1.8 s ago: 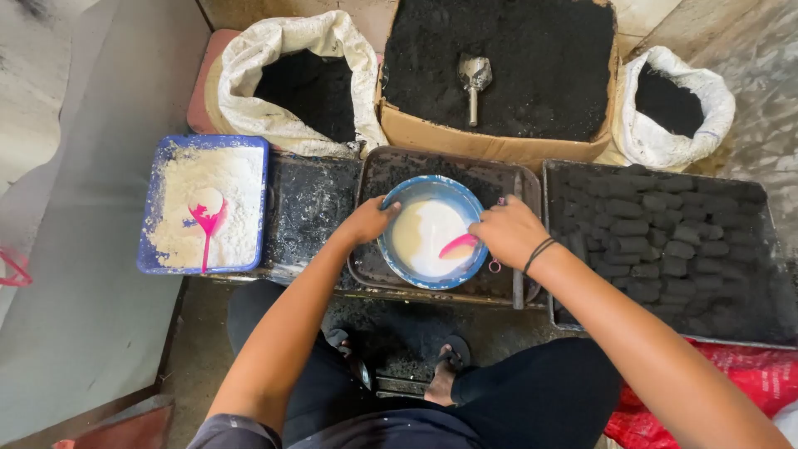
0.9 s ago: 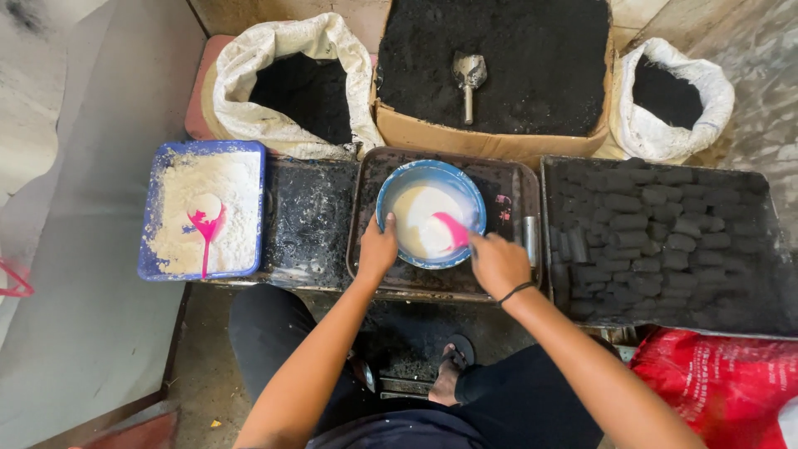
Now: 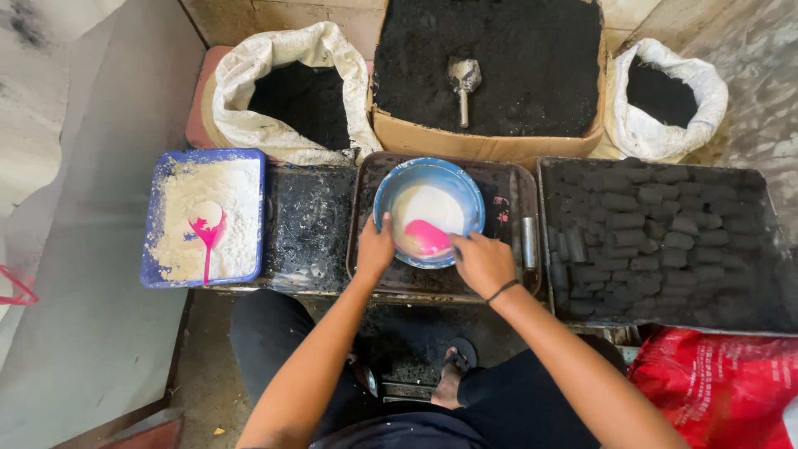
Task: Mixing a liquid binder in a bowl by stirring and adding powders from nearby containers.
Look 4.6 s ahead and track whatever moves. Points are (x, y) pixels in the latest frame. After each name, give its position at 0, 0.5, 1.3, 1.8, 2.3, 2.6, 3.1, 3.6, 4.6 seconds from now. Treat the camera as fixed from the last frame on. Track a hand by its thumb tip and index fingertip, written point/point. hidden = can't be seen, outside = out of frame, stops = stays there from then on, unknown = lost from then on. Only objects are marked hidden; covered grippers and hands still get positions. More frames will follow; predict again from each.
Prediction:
round blue bowl: (429, 213) (436, 219) (422, 222) (426, 223) (424, 217) (430, 221) (429, 218) (422, 219) (412, 224)
pink plastic spoon: (446, 242) (437, 229) (465, 232) (465, 235) (462, 231) (461, 196) (438, 239) (466, 221) (449, 208)
left hand: (390, 211)/(386, 210) (400, 212)/(393, 210) (384, 211)/(378, 210) (387, 210)/(380, 208) (385, 200)/(379, 199) (390, 200)/(384, 199) (391, 204)/(382, 203) (384, 206)/(377, 207) (374, 205)/(368, 210)
right hand: (454, 253)/(450, 246) (447, 240)/(443, 235) (474, 240)/(476, 237) (477, 241)/(477, 239) (472, 236)/(473, 236) (478, 197)/(478, 203) (448, 246)/(450, 244) (479, 227)/(483, 225) (454, 200)/(455, 206)

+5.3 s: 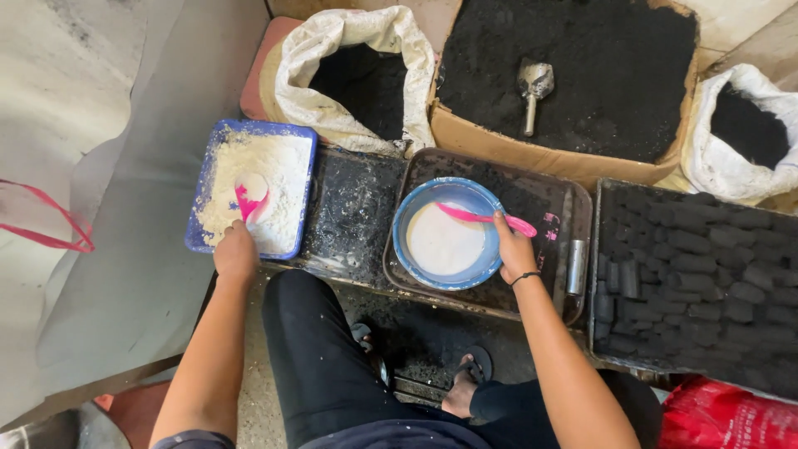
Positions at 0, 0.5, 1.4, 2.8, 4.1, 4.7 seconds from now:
round blue bowl: (450, 233) (451, 230) (449, 228) (460, 228) (465, 228) (471, 229)
pink plastic spoon: (486, 220) (487, 216) (485, 215) (504, 220) stops
powder-coated pink spoon: (247, 211) (261, 221) (284, 208) (418, 228) (433, 243) (350, 207)
left hand: (242, 236)/(240, 236) (256, 241)/(250, 244) (272, 224)/(278, 228) (396, 250)/(389, 244) (396, 258)/(400, 249) (334, 223)/(341, 227)
right hand: (495, 218)/(497, 223) (496, 212)/(498, 217) (496, 214)/(495, 221) (509, 216)/(505, 222) (519, 216)/(512, 222) (522, 218)/(515, 222)

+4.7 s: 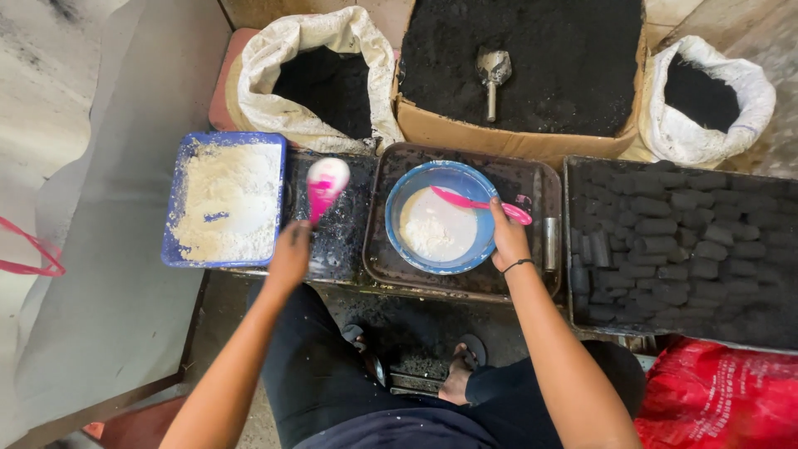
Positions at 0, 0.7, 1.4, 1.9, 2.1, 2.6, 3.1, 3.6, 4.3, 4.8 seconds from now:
pink plastic spoon: (480, 206) (477, 208) (473, 219) (445, 216) (456, 232) (454, 231) (459, 222) (466, 203) (444, 229) (459, 208)
powder-coated pink spoon: (319, 203) (242, 225) stops
left hand: (308, 222)/(316, 226) (362, 208)/(361, 215) (412, 206)/(402, 211) (413, 206)/(405, 209) (405, 201)/(401, 209) (402, 203)/(397, 210) (405, 201)/(398, 206) (404, 202)/(397, 208) (411, 200)/(404, 207) (411, 200)/(406, 206)
right hand: (491, 201)/(487, 207) (487, 203)/(483, 209) (481, 233)/(489, 218) (458, 230)/(453, 224) (470, 246)/(466, 240) (467, 246)/(458, 241) (469, 247)/(463, 236) (475, 232)/(468, 215) (456, 251)/(447, 238) (468, 227)/(462, 214)

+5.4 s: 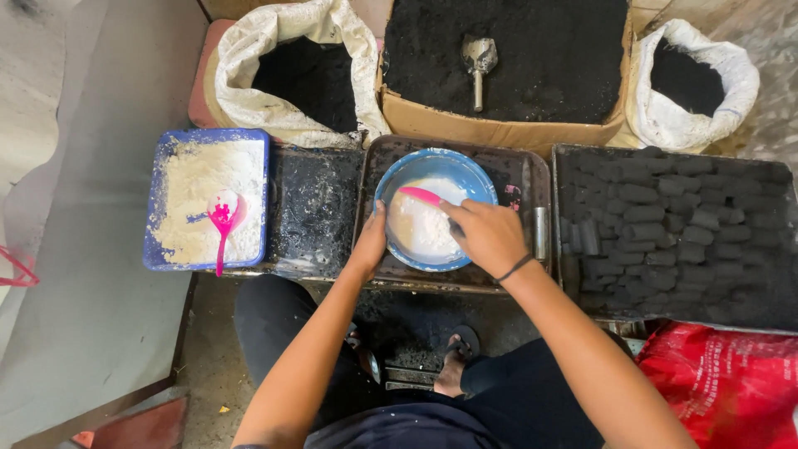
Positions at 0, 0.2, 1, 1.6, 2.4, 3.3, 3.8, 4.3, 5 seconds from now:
round blue bowl: (435, 210) (430, 207) (431, 200) (433, 198) (434, 205) (436, 195) (439, 193) (438, 189) (447, 190)
pink plastic spoon: (438, 202) (422, 229) (437, 239) (455, 204) (479, 194) (459, 212) (453, 223) (454, 225) (474, 192)
left hand: (390, 190)/(391, 200) (388, 186)/(392, 199) (391, 188)/(392, 195) (389, 192)/(390, 197) (395, 192)/(388, 196) (398, 182)/(392, 185) (400, 176)/(395, 180) (401, 174)/(398, 177) (407, 170)/(401, 175)
right hand: (453, 225)/(446, 215) (438, 250)/(434, 243) (447, 255)/(441, 244) (458, 226)/(455, 214) (489, 218)/(482, 205) (470, 227)/(465, 214) (468, 240)/(459, 228) (467, 242)/(461, 229) (486, 217)/(479, 199)

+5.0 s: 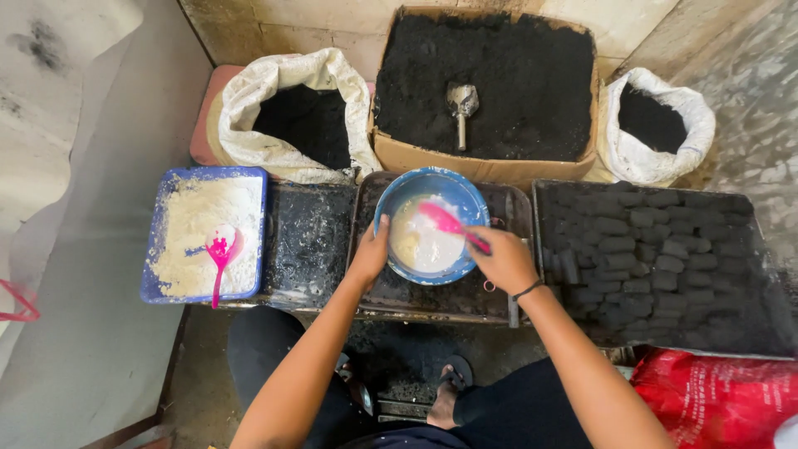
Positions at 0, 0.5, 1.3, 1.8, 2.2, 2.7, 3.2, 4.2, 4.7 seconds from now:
round blue bowl: (431, 226) (434, 222) (440, 229) (435, 222) (432, 222) (435, 220) (443, 220) (452, 232) (445, 229)
pink plastic spoon: (456, 227) (479, 217) (458, 228) (463, 245) (476, 218) (481, 229) (466, 250) (484, 222) (475, 246)
left hand: (394, 209)/(389, 212) (394, 204)/(390, 211) (405, 211)/(399, 215) (394, 203)/(390, 211) (394, 203)/(389, 207) (393, 203)/(388, 205) (404, 205)/(400, 206) (411, 215)/(407, 216) (404, 214)/(401, 215)
right hand: (468, 250)/(461, 233) (488, 240)/(483, 225) (469, 242)/(462, 232) (478, 262)/(468, 253) (491, 240)/(480, 225) (494, 244)/(488, 233) (475, 258)/(470, 251) (492, 237)/(490, 226) (486, 261)/(482, 250)

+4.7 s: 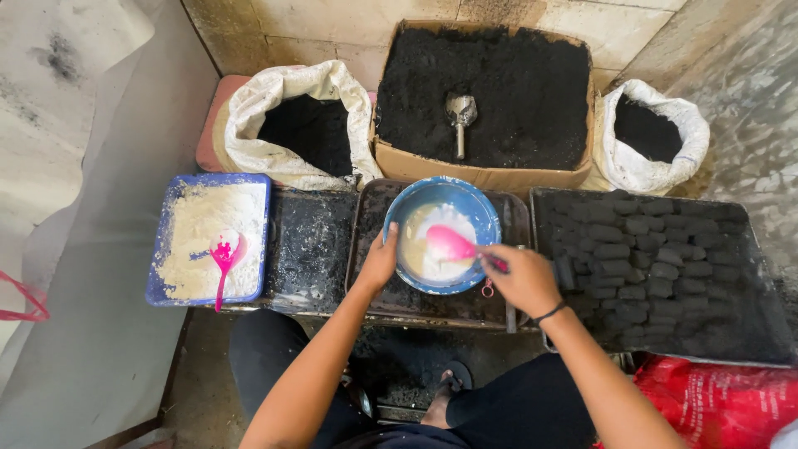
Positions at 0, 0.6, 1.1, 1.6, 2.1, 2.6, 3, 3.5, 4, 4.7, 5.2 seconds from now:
pink plastic spoon: (470, 251) (463, 252) (444, 258) (457, 246) (472, 222) (482, 221) (466, 254) (460, 268) (474, 256) (443, 261) (446, 268)
right hand: (480, 265)/(477, 255) (476, 267)/(472, 254) (457, 270)/(450, 264) (471, 262)/(465, 251) (486, 248)/(473, 231) (490, 250)/(486, 233) (474, 283)/(466, 264) (471, 291)/(464, 274) (485, 265)/(485, 261) (450, 268)/(446, 263) (456, 288)/(451, 278)

